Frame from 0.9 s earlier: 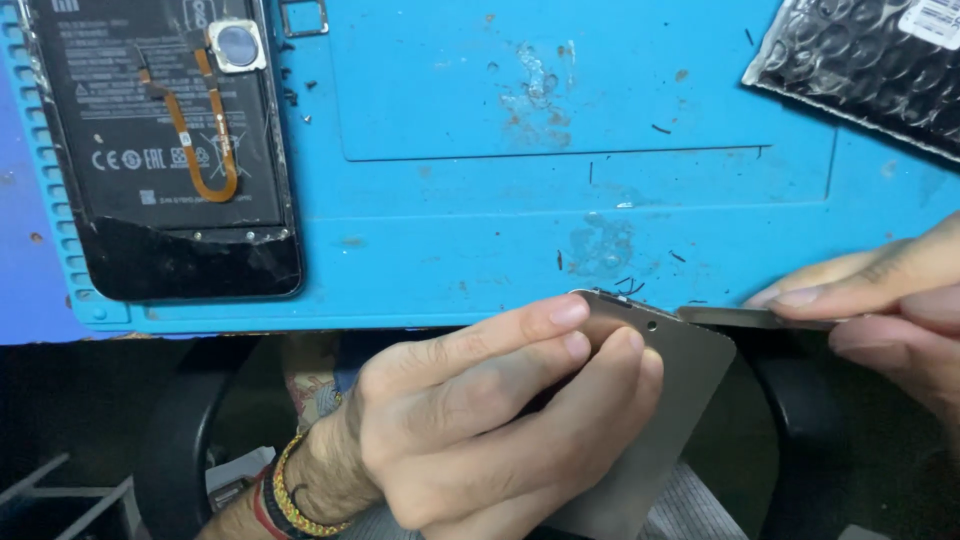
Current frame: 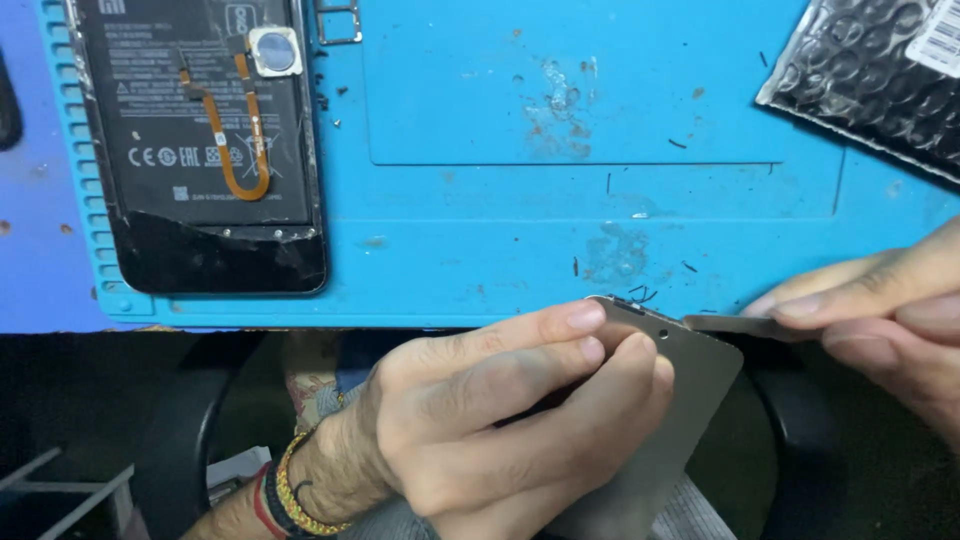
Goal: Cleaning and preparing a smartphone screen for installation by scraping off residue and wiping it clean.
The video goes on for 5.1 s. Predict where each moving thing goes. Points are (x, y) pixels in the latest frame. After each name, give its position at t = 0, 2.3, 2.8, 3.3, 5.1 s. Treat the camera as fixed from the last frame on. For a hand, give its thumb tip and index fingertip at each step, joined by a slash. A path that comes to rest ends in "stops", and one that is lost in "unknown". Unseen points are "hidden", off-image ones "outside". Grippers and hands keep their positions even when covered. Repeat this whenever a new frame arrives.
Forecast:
smartphone screen with gray metal backing: (630, 426) (630, 432) (629, 438) (634, 441) (641, 450)
metal scraping blade tool: (847, 332) hidden (807, 295) (794, 305) (838, 317)

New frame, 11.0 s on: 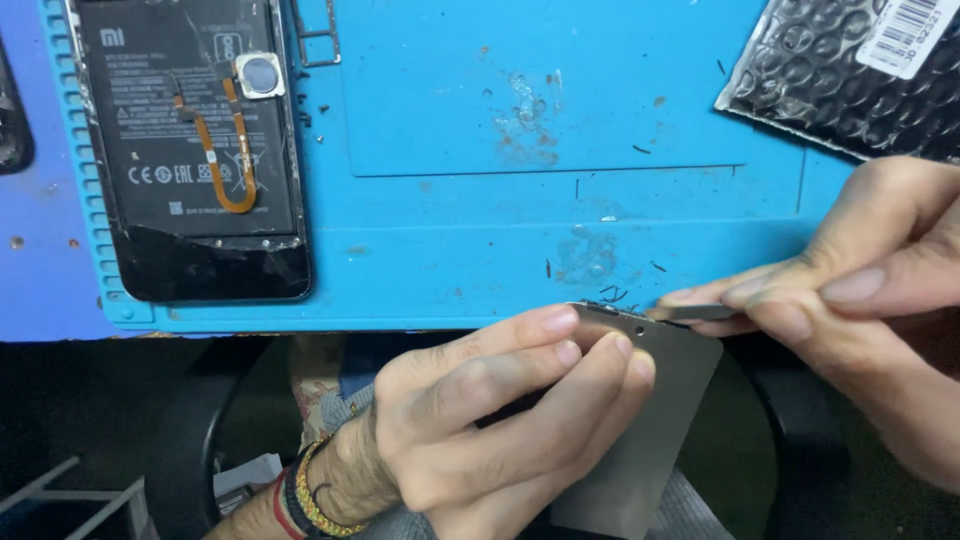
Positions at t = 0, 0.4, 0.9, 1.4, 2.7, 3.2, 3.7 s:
smartphone screen with gray metal backing: (615, 429) (613, 423) (606, 426) (610, 421) (621, 432) (613, 437) (667, 493)
metal scraping blade tool: (818, 305) (817, 297) (835, 305) (773, 293) hidden hidden (824, 295)
left hand: (608, 378)/(648, 371) (611, 369)/(643, 366) (606, 371)/(636, 367) (604, 370)/(639, 365) (612, 389)/(638, 383) (612, 364)/(642, 378) (618, 417)/(655, 464)
right hand: (828, 352)/(782, 291) (828, 304)/(768, 300) (758, 225)/(727, 228) (823, 389)/(781, 374) unknown

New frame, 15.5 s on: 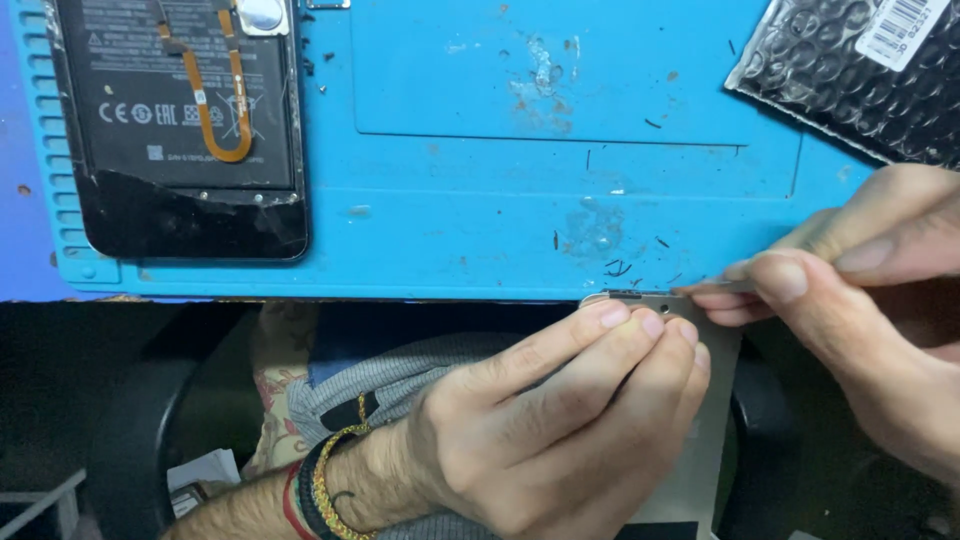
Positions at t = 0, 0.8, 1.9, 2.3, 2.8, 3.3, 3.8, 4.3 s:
left hand: (669, 413)/(706, 355) (680, 401)/(708, 352) (686, 390)/(709, 352) (685, 385)/(706, 352) (692, 392)/(707, 351) (694, 382)/(704, 353) stops
right hand: (766, 259)/(814, 252) (771, 254)/(826, 240) (781, 244)/(781, 271) (760, 265)/(784, 282) (766, 261)/(776, 286) (771, 254)/(788, 278) (780, 253)/(781, 279) (794, 241)/(799, 282)

